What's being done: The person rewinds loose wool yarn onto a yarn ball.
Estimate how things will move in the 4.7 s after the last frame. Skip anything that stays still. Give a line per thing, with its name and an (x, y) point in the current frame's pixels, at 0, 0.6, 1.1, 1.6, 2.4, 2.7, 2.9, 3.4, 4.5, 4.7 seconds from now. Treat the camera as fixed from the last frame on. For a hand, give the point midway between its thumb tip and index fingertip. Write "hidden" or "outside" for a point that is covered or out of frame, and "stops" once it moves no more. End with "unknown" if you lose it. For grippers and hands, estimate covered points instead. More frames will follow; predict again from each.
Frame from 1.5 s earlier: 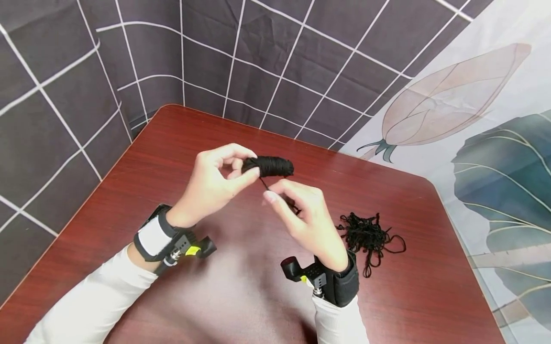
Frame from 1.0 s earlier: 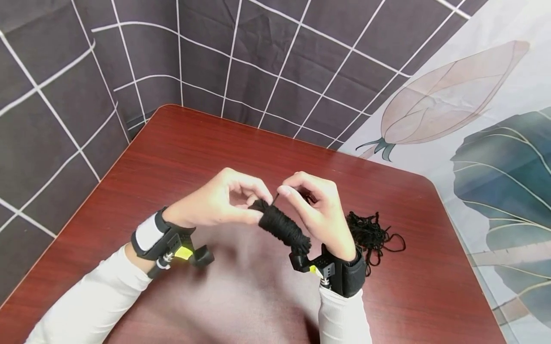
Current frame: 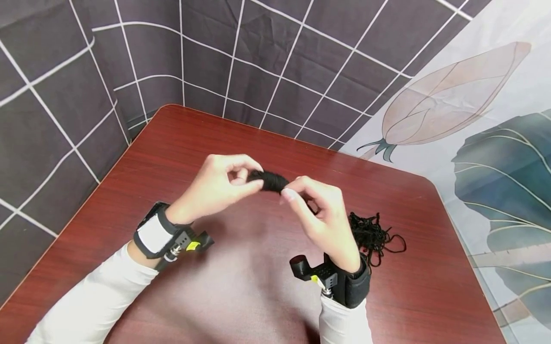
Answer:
black wound yarn bundle: (269, 182) (286, 209) (272, 169) (287, 232) (270, 171) (282, 221) (287, 236) (270, 164) (273, 165) (269, 165)
loose tangled black yarn: (368, 235) (370, 236) (368, 236) (371, 235) (369, 236) (375, 237) (371, 236) (360, 236) (348, 236) (352, 234)
left hand: (265, 180) (267, 198) (262, 170) (271, 217) (261, 170) (274, 211) (272, 218) (259, 165) stops
right hand: (285, 198) (276, 189) (267, 204) (284, 199) (279, 205) (298, 194) (288, 188) (264, 203) (263, 204) (276, 205)

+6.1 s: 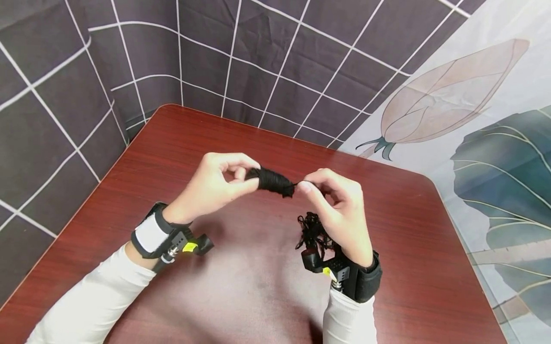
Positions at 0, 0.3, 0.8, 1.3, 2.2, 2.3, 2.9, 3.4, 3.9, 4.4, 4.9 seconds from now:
black wound yarn bundle: (271, 181) (278, 214) (267, 159) (276, 197) (255, 146) (252, 147) (275, 220) (259, 151) (267, 204) (282, 206) (259, 159)
loose tangled black yarn: (315, 233) (318, 232) (311, 247) (315, 233) (308, 242) (309, 240) (314, 233) (311, 247) (315, 233) (314, 246) (310, 247)
left hand: (262, 178) (266, 200) (254, 160) (266, 192) (243, 148) (243, 150) (265, 204) (247, 153) (259, 198) (265, 194) (250, 160)
right hand: (302, 189) (302, 182) (272, 196) (303, 186) (280, 196) (285, 195) (300, 182) (274, 194) (307, 189) (279, 187) (276, 194)

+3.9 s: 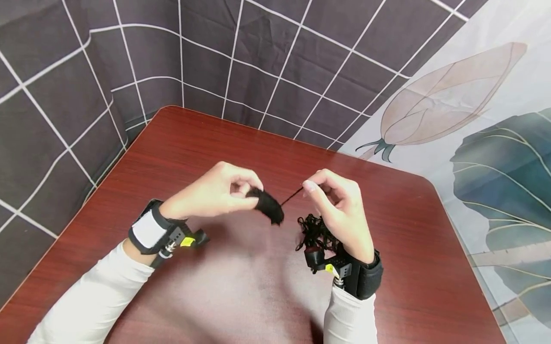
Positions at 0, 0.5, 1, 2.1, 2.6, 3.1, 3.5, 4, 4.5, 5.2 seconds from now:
black wound yarn bundle: (268, 204) (283, 207) (260, 160) (253, 143) (270, 181) (277, 203) (251, 142) (261, 169) (281, 217) (244, 143)
loose tangled black yarn: (316, 233) (315, 246) (311, 247) (311, 249) (317, 233) (317, 242) (310, 247) (316, 234) (318, 235) (309, 240)
left hand: (260, 199) (267, 194) (251, 160) (239, 146) (261, 179) (260, 189) (237, 145) (253, 168) (268, 204) (236, 145)
right hand: (308, 189) (280, 188) (277, 194) (273, 201) (312, 187) (294, 182) (278, 199) (315, 188) (306, 177) (290, 205)

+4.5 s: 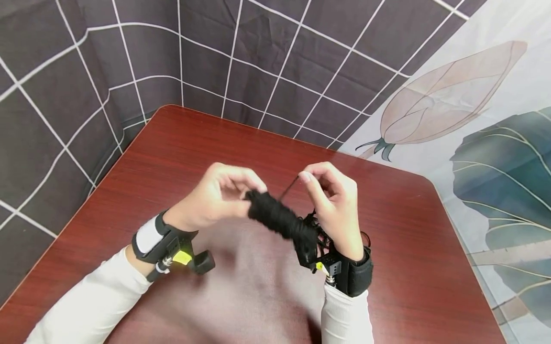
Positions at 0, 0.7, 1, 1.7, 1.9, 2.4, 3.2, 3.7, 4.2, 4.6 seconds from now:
black wound yarn bundle: (280, 217) (243, 142) (270, 208) (251, 141) (244, 138) (267, 236) (252, 147) (257, 227) (256, 148) (268, 188)
loose tangled black yarn: (318, 235) (309, 239) (314, 233) (310, 239) (308, 239) (315, 233) (308, 242) (316, 233) (311, 245) (312, 236)
left hand: (267, 204) (236, 144) (263, 200) (236, 145) (234, 141) (261, 221) (243, 153) (249, 213) (242, 150) (261, 186)
right hand: (305, 176) (289, 205) (317, 187) (282, 195) (286, 202) (322, 188) (285, 203) (311, 188) (272, 194) (296, 193)

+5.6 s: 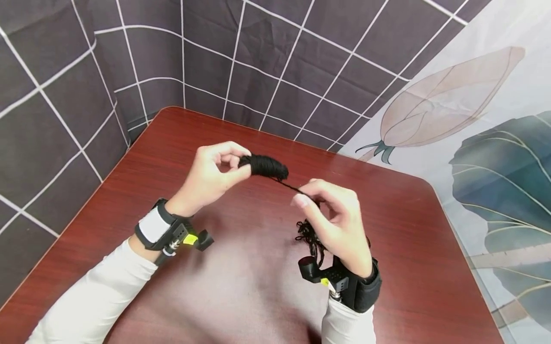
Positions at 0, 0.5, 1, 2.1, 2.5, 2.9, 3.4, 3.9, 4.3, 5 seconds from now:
black wound yarn bundle: (265, 166) (280, 222) (249, 138) (268, 174) (247, 140) (276, 216) (269, 178) (236, 127) (269, 192) (263, 159)
loose tangled black yarn: (312, 237) (324, 233) (311, 242) (316, 236) (312, 252) (323, 236) (320, 235) (319, 251) (325, 236) (314, 240)
left hand: (255, 165) (268, 207) (236, 142) (252, 168) (236, 142) (266, 204) (250, 171) (225, 131) (261, 185) (246, 157)
right hand: (298, 200) (313, 179) (278, 197) (291, 187) (269, 206) (324, 187) (292, 183) (275, 208) (329, 192) (283, 190)

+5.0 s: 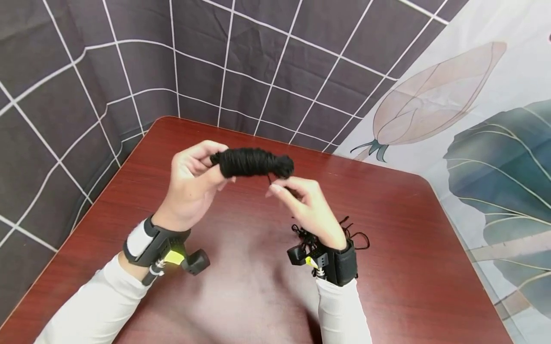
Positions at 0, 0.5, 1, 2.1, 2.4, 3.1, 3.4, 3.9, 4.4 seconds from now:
black wound yarn bundle: (251, 162) (249, 164) (261, 225) (274, 224) (272, 210) (247, 153) (271, 205) (259, 180) (228, 136)
loose tangled black yarn: (308, 240) (309, 238) (319, 235) (317, 234) (317, 236) (306, 248) (309, 237) (309, 237) (304, 240)
left hand: (235, 161) (240, 162) (251, 209) (265, 212) (259, 201) (239, 156) (261, 198) (242, 174) (221, 141)
right hand: (275, 192) (288, 198) (313, 181) (318, 180) (295, 180) (274, 206) (299, 193) (281, 186) (281, 201)

